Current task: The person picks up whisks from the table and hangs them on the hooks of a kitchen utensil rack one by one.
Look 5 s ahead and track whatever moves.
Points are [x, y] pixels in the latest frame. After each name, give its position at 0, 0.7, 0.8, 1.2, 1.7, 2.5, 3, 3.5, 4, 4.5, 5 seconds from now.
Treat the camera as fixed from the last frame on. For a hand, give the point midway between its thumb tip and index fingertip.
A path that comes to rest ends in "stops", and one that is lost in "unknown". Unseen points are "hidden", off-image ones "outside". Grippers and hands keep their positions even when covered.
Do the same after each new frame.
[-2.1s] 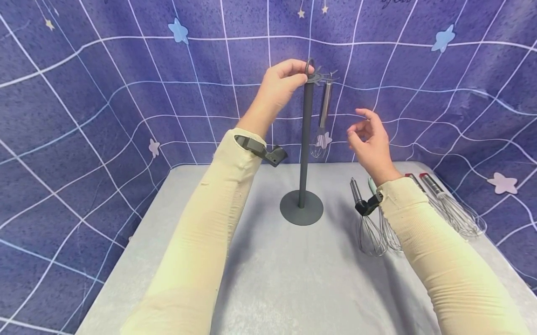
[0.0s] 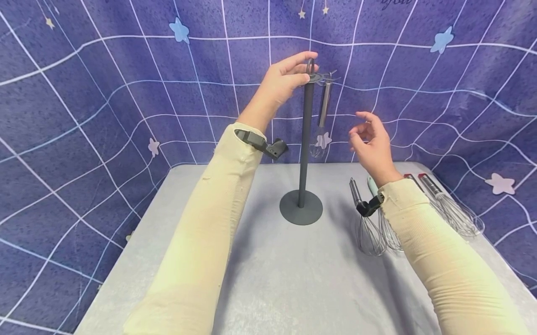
right hand: [348, 124] [350, 124] [350, 124] [353, 127] [358, 135] [363, 154] [360, 164] [359, 173] [356, 180] [355, 186] [353, 193]

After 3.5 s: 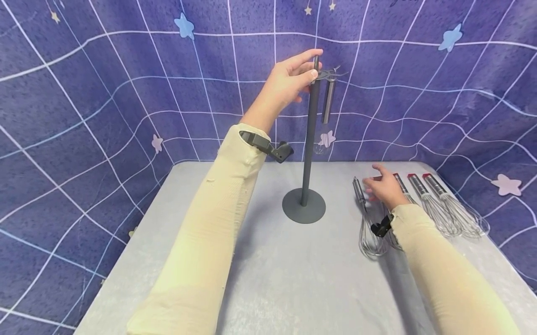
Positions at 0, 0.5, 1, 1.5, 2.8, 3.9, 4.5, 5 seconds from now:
large steel-handled whisk: [365, 216] [365, 216] [365, 216] [365, 216] [365, 214] [360, 201] [360, 191] [359, 184]
right hand: [363, 172] [360, 179] [358, 186] [357, 192] [354, 196] [352, 183] [352, 172] [352, 165]

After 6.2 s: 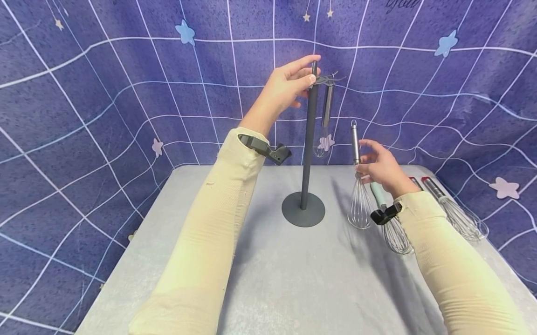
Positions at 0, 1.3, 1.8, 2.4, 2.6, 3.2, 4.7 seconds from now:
large steel-handled whisk: [357, 173] [353, 162] [351, 158] [350, 153] [349, 152] [350, 149] [348, 140]
right hand: [352, 155] [348, 144] [346, 140] [344, 136] [345, 135] [346, 132] [345, 124]

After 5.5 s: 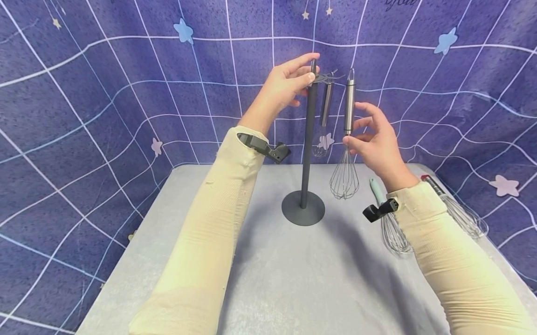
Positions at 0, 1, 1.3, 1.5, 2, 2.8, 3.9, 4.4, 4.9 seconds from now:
large steel-handled whisk: [347, 135] [344, 136] [344, 136] [343, 137] [341, 138] [337, 139] [329, 137] stops
right hand: [344, 122] [340, 124] [339, 125] [339, 126] [338, 127] [332, 127] [324, 127] [324, 131] [324, 132]

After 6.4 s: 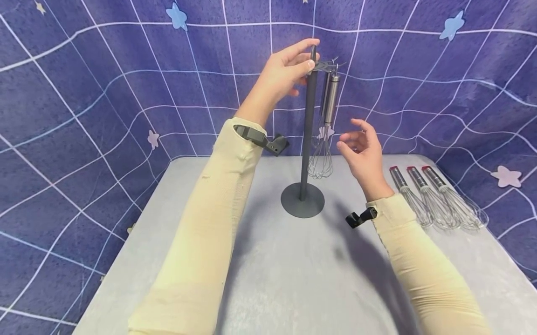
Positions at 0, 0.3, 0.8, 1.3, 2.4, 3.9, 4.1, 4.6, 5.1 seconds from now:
right hand: [339, 133] [344, 137] [358, 143] [370, 145] [383, 152] [380, 174] [379, 177] [376, 184] [377, 187]

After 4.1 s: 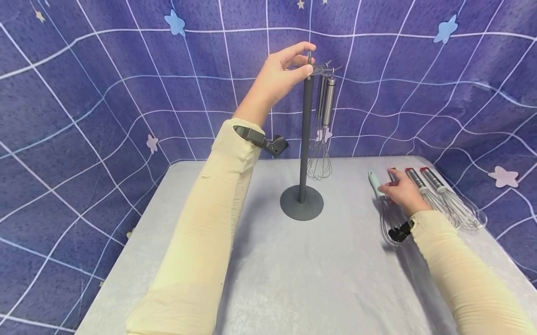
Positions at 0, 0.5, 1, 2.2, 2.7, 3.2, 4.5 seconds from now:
mint-green-handled whisk: [385, 207] [385, 207] [385, 207] [384, 205] [384, 203] [383, 198] [378, 186]
right hand: [378, 178] [374, 186] [375, 189] [373, 191] [375, 187] [376, 182] [369, 167]

